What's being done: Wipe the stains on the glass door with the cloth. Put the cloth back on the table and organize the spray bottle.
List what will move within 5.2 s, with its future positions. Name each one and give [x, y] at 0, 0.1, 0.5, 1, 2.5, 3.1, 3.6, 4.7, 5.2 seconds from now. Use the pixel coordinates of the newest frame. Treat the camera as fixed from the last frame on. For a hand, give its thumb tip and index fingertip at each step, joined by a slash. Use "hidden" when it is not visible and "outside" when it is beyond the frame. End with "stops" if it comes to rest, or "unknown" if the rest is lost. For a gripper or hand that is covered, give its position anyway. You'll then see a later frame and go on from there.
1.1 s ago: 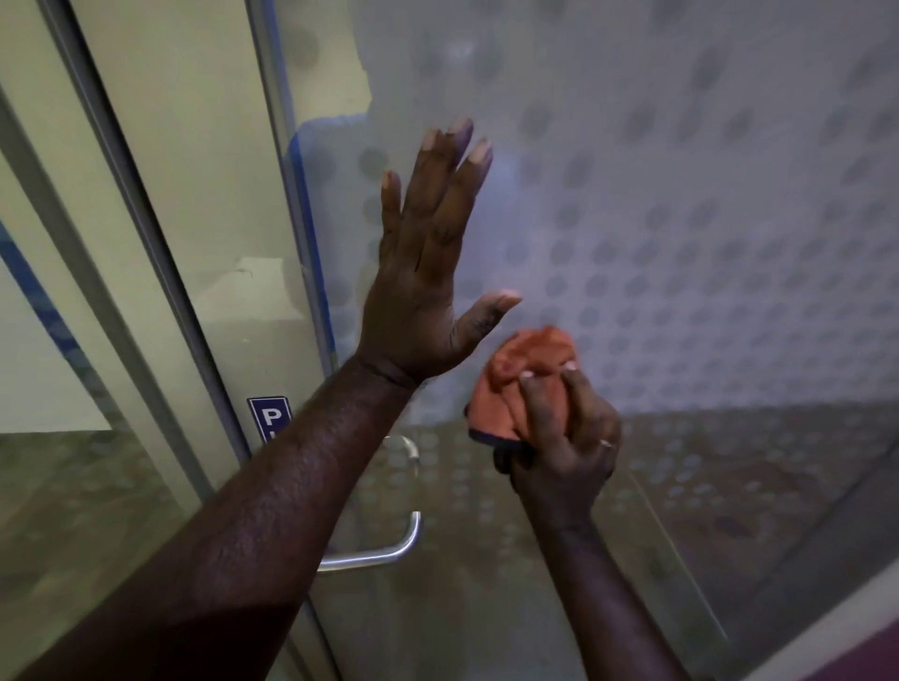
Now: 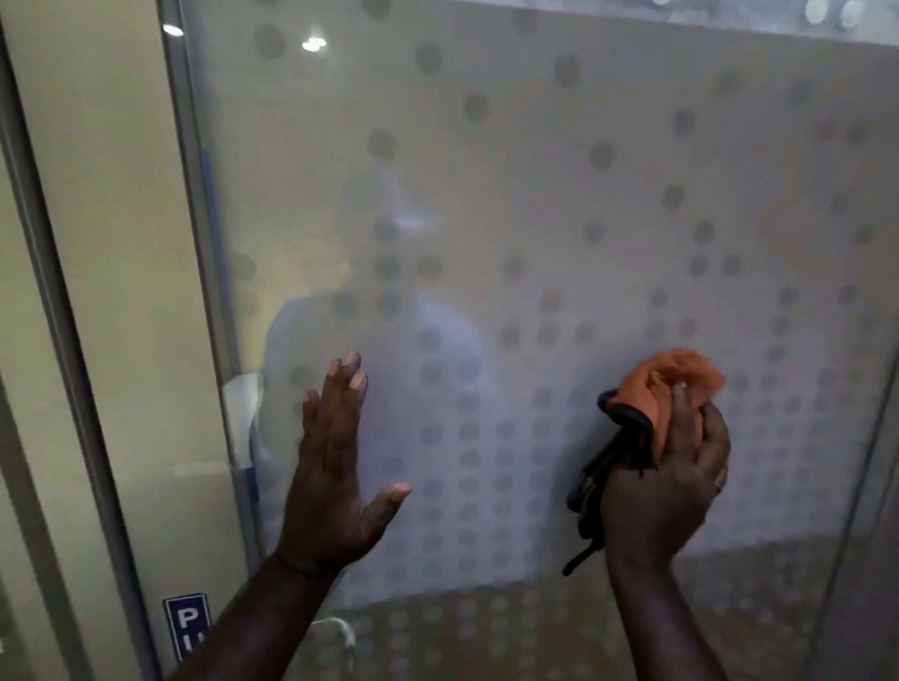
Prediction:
orange cloth with black trim: [653, 414] [630, 454] [520, 530] outside hidden hidden hidden hidden hidden
left hand: [408, 462]/[357, 364] [409, 461]/[358, 363] [401, 513]/[349, 409] outside unknown
right hand: [630, 443]/[669, 391] [613, 480]/[650, 427] [519, 570]/[545, 512] outside unknown

